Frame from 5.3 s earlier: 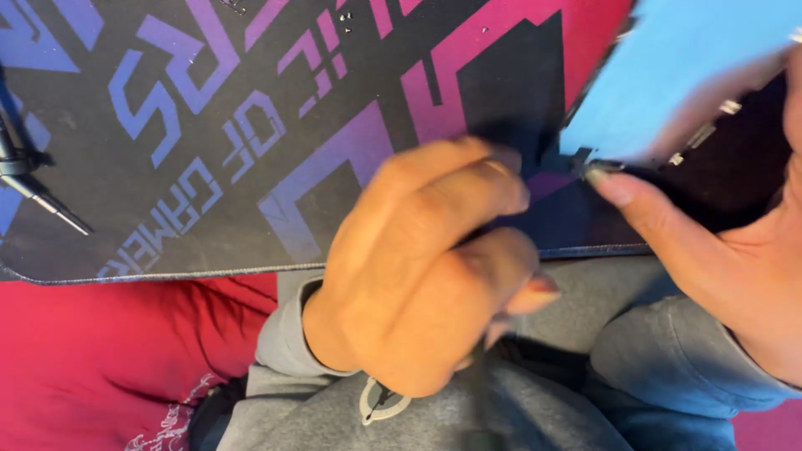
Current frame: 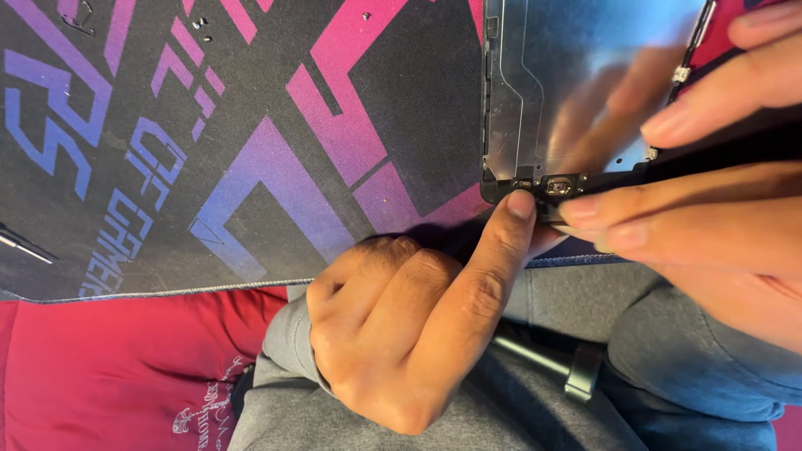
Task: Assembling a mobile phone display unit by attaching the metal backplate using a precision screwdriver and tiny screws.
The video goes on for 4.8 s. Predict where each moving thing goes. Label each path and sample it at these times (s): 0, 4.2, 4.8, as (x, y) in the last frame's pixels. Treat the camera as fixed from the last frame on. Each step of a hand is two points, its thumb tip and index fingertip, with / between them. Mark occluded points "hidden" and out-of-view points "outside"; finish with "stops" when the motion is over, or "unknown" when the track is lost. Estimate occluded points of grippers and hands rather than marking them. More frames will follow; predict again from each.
black precision screwdriver: (508, 342) (461, 357) (464, 359)
small metal home button bracket: hidden (528, 216) (544, 204)
left hand: (537, 218)/(518, 198) (446, 249)/(498, 203) (454, 265)/(498, 207)
right hand: (765, 156)/(729, 154) (609, 223)/(614, 160) (637, 227)/(664, 111)

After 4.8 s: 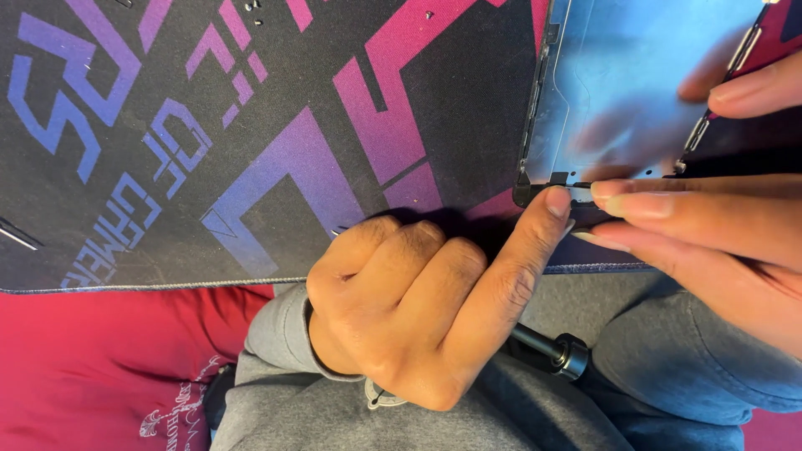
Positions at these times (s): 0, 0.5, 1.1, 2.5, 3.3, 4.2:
black precision screwdriver: (520, 335) (525, 329) (522, 333) (334, 282) (468, 392) (475, 382)
small metal home button bracket: (580, 194) (584, 194) (582, 190) (573, 182) (560, 192) (572, 194)
tiny screw: (429, 15) (429, 15) (429, 15) (429, 15) (656, 259) (648, 245)
left hand: (515, 242)/(553, 190) (516, 254)/(548, 188) (505, 253)/(549, 190) (391, 273)/(404, 192) (544, 409)/(531, 366) (554, 400)/(536, 334)
right hand: (652, 223)/(688, 114) (607, 249)/(629, 204) (725, 216)/(661, 187) (586, 234)/(596, 198) (570, 223)/(596, 172) (568, 204)/(610, 196)

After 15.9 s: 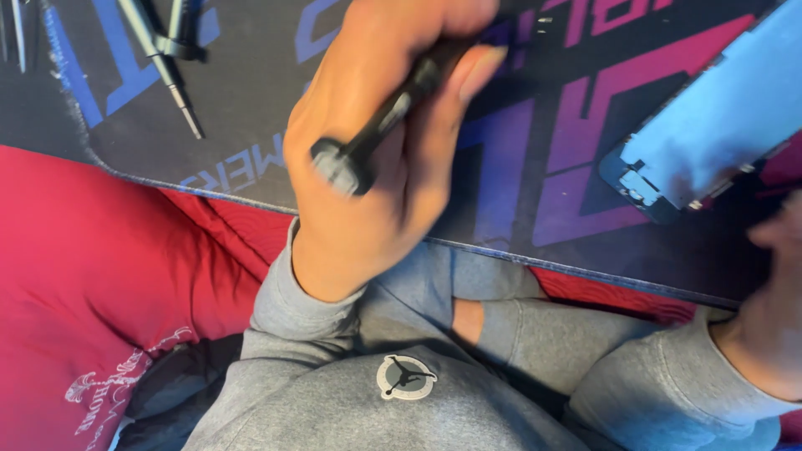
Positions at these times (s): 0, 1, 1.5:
black precision screwdriver: (407, 98) (646, 266) (663, 278)
left hand: (479, 64)/(479, 28) (722, 280)/(723, 235) (742, 288)/(731, 246)
right hand: (743, 211)/(749, 198) (677, 201)/(708, 198) (671, 190)/(708, 199)

